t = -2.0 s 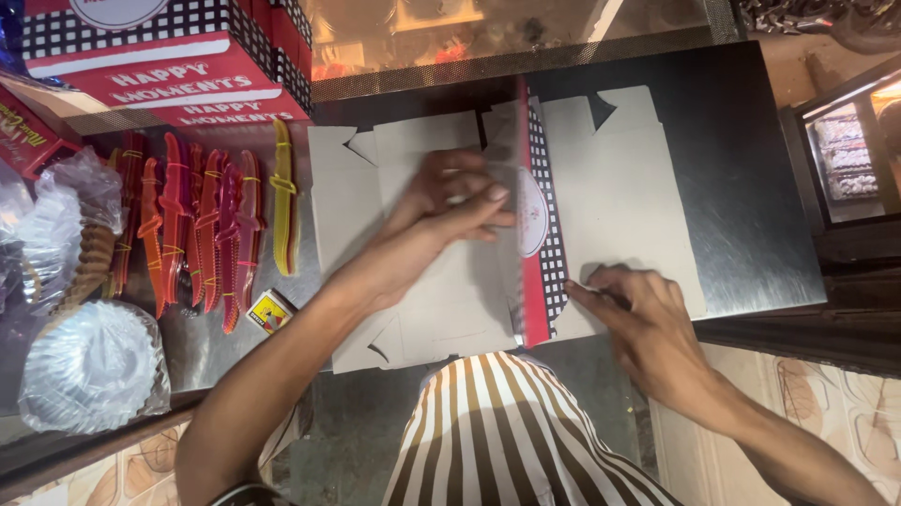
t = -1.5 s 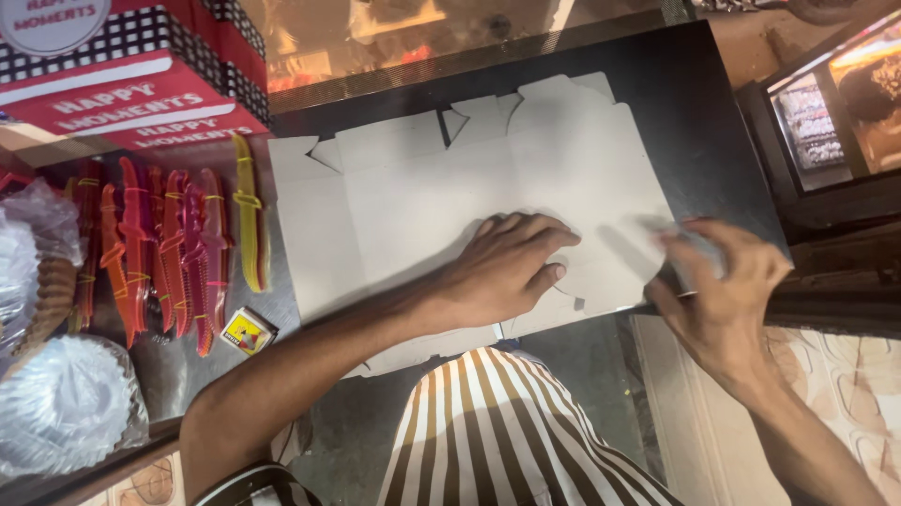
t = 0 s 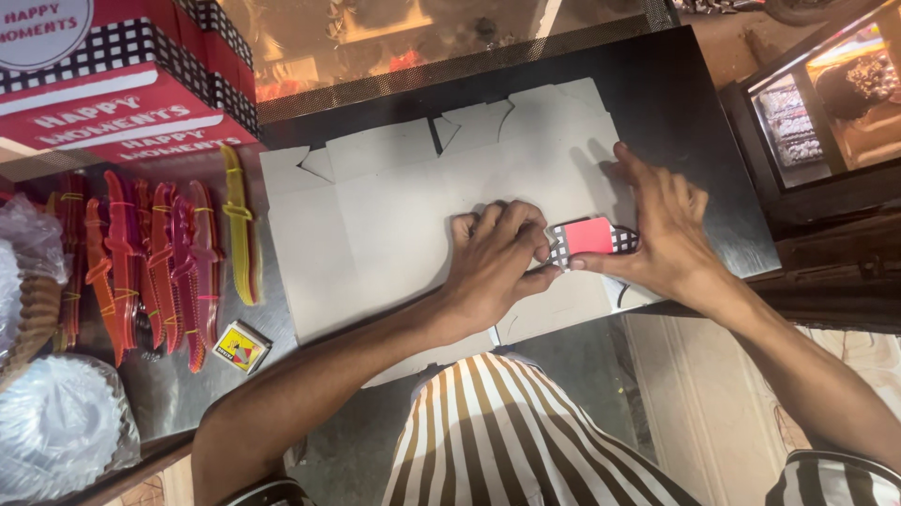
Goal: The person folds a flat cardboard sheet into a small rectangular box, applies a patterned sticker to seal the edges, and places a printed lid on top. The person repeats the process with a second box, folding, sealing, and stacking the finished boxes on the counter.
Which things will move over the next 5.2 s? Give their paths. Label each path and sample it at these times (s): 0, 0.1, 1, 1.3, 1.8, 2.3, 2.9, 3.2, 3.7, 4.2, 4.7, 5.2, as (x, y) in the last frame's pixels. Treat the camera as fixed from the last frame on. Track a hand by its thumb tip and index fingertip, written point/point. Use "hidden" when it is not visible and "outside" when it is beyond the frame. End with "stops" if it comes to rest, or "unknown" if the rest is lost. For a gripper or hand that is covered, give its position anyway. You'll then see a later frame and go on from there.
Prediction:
flat cardboard box blank with red and checkered print: (450, 211) (451, 211) (450, 208) (449, 218) (458, 218) (478, 190) (469, 172) (471, 168) (469, 170) (473, 167) (490, 172) (493, 169)
left hand: (553, 279)/(537, 259) (554, 278)/(536, 258) (557, 276)/(547, 258) (554, 326)/(526, 257) (505, 300)/(500, 277) (519, 257)/(514, 241) (505, 247)/(496, 245) (508, 241)/(491, 235) (497, 249)/(487, 233) (496, 244)/(486, 227) (453, 279)/(461, 234) (447, 285)/(444, 255)
right hand: (579, 278)/(627, 148) (587, 276)/(637, 146) (586, 289)/(584, 216) (581, 272)/(580, 248) (588, 272)/(583, 250) (555, 285)/(546, 225) (541, 237)/(542, 204) (526, 253)/(522, 150) (532, 247)/(516, 150) (538, 238)/(527, 188) (571, 230)/(573, 215) (518, 297)/(503, 229)

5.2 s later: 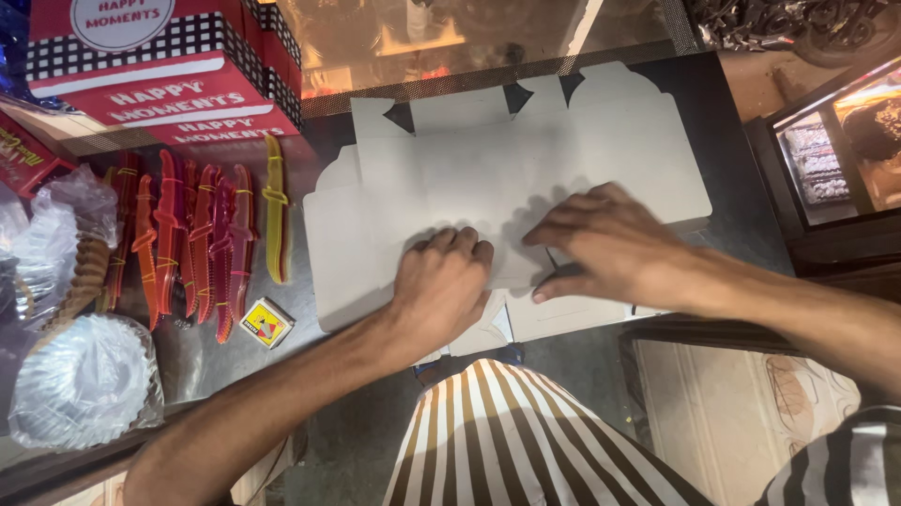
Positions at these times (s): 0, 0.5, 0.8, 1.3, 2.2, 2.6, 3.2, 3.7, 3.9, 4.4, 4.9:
flat cardboard box blank with red and checkered print: (528, 180) (532, 174) (530, 175) (527, 167) (523, 167) (524, 166) (539, 169) (543, 172) (546, 173) stops
left hand: (473, 287)/(473, 258) (481, 273)/(472, 262) (471, 273)/(436, 261) (469, 268)/(443, 222) (454, 265)/(440, 235) (479, 280)/(451, 234) (434, 322)/(420, 287) (429, 299)/(410, 286) (428, 295)/(403, 286) (434, 297)/(409, 286) (435, 300)/(410, 288)
right hand: (542, 305)/(532, 238) (525, 272)/(526, 253) (513, 257)/(528, 227) (493, 269)/(485, 188) (527, 258)/(507, 196) (498, 262)/(510, 240) (496, 283)/(487, 242) (458, 292)/(465, 270) (455, 282)/(474, 262) (461, 289)/(436, 209) (473, 284)/(435, 219)

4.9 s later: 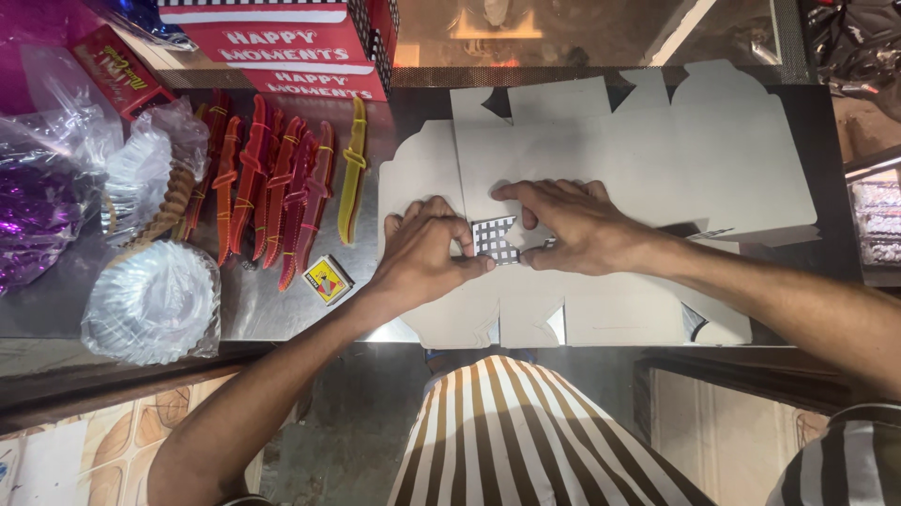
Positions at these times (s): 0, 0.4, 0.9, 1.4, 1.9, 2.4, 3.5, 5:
flat cardboard box blank with red and checkered print: (631, 164) (631, 161) (628, 157) (576, 102) (507, 56) (441, 177) (485, 202) (494, 190)
left hand: (487, 274)/(463, 259) (486, 271)/(466, 256) (481, 266)/(466, 251) (530, 160)/(489, 91) outside (634, 22)/outside (597, 260)/(588, 245) (593, 257)/(587, 242)
right hand: (528, 265)/(500, 195) (535, 270)/(502, 200) (531, 263)/(506, 212) (547, 173)/(540, 160) outside (645, 226)/(632, 207) (641, 276)/(633, 243) (636, 264)/(663, 173)

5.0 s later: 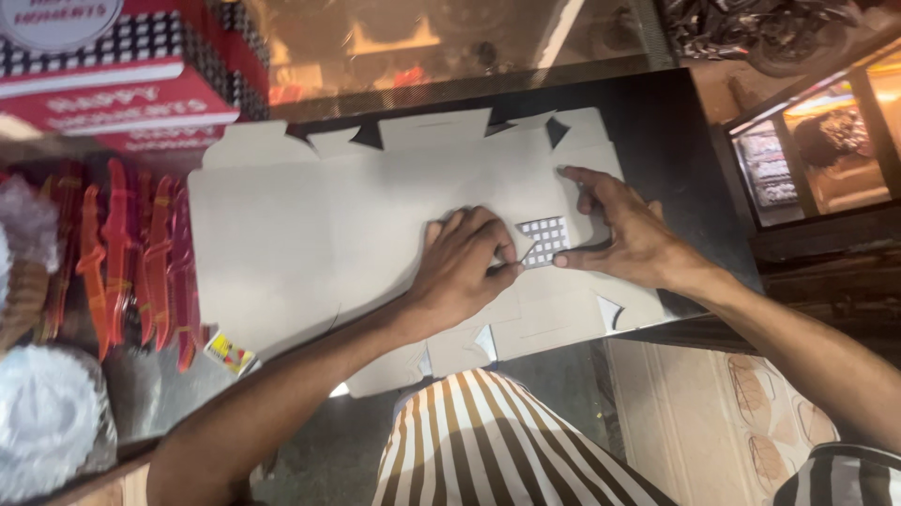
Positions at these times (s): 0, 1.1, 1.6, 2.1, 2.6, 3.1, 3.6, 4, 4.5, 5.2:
flat cardboard box blank with red and checkered print: (401, 225) (394, 220) (393, 219) (410, 225) (422, 229) (428, 227) (423, 220) (422, 220) (421, 222) (417, 198)
left hand: (513, 272)/(504, 259) (507, 267)/(498, 256) (513, 284)/(503, 243) (468, 312)/(458, 259) (455, 302)/(463, 272) (462, 304)/(452, 275) (472, 283)/(441, 253) (473, 287)/(443, 250) (471, 284)/(445, 249) (457, 288)/(442, 253)
right hand: (555, 270)/(562, 175) (535, 265)/(532, 186) (539, 257)/(533, 190) (559, 264)/(557, 235) (543, 308)/(515, 272) (526, 292)/(529, 257) (491, 288)/(485, 185) (500, 283)/(484, 176) (509, 279)/(499, 184) (534, 275)/(520, 185)

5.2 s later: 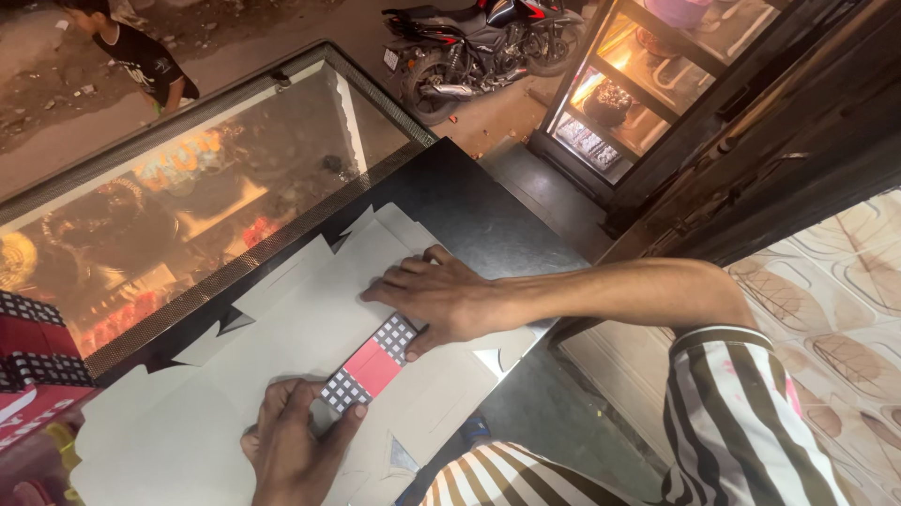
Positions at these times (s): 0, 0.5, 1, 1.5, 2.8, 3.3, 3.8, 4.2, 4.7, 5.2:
flat cardboard box blank with red and checkered print: (282, 358) (278, 367) (295, 369) (300, 347) (293, 364) (305, 372) (304, 360) stops
left hand: (362, 413)/(337, 388) (362, 406)/(338, 387) (352, 411)/(329, 382) (342, 421)/(315, 396) (332, 480)/(313, 476) (339, 457)/(312, 469) (356, 478)/(316, 450) (336, 464)/(317, 452) (334, 442)/(314, 455) (331, 444)/(309, 455)
right hand: (419, 365)/(366, 297) (422, 354)/(364, 306) (416, 345)/(359, 300) (408, 351)/(386, 334) (369, 414)/(341, 394) (373, 428)/(362, 406) (380, 405)/(366, 394) (380, 420)/(370, 392) (354, 419)/(357, 380) (358, 407)/(350, 372)

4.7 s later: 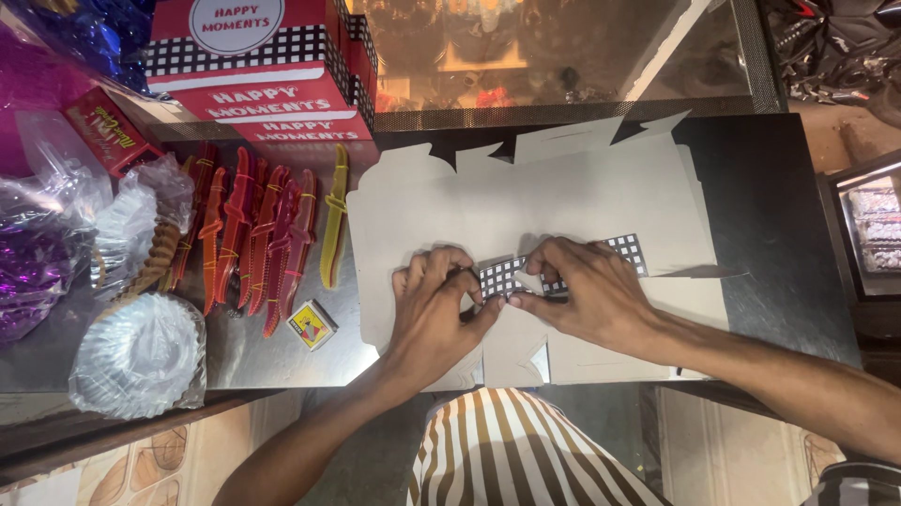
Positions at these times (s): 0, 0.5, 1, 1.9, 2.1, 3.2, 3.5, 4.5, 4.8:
flat cardboard box blank with red and checkered print: (527, 225) (524, 224) (530, 224) (564, 219) (569, 215) (568, 209) (557, 210) stops
left hand: (497, 307)/(475, 304) (495, 307)/(472, 301) (486, 306)/(469, 282) (472, 337)/(473, 289) (475, 331)/(473, 301) (458, 332)/(447, 307) (461, 330)/(446, 301) (475, 310)/(447, 297) (473, 295)/(446, 284)
right hand: (519, 303)/(541, 275) (532, 297)/(545, 265) (536, 298)/(549, 269) (564, 359)/(579, 316) (536, 340)/(535, 280) (528, 323)/(523, 286) (532, 318)/(529, 281) (499, 302)/(536, 254) (494, 295)/(530, 200)

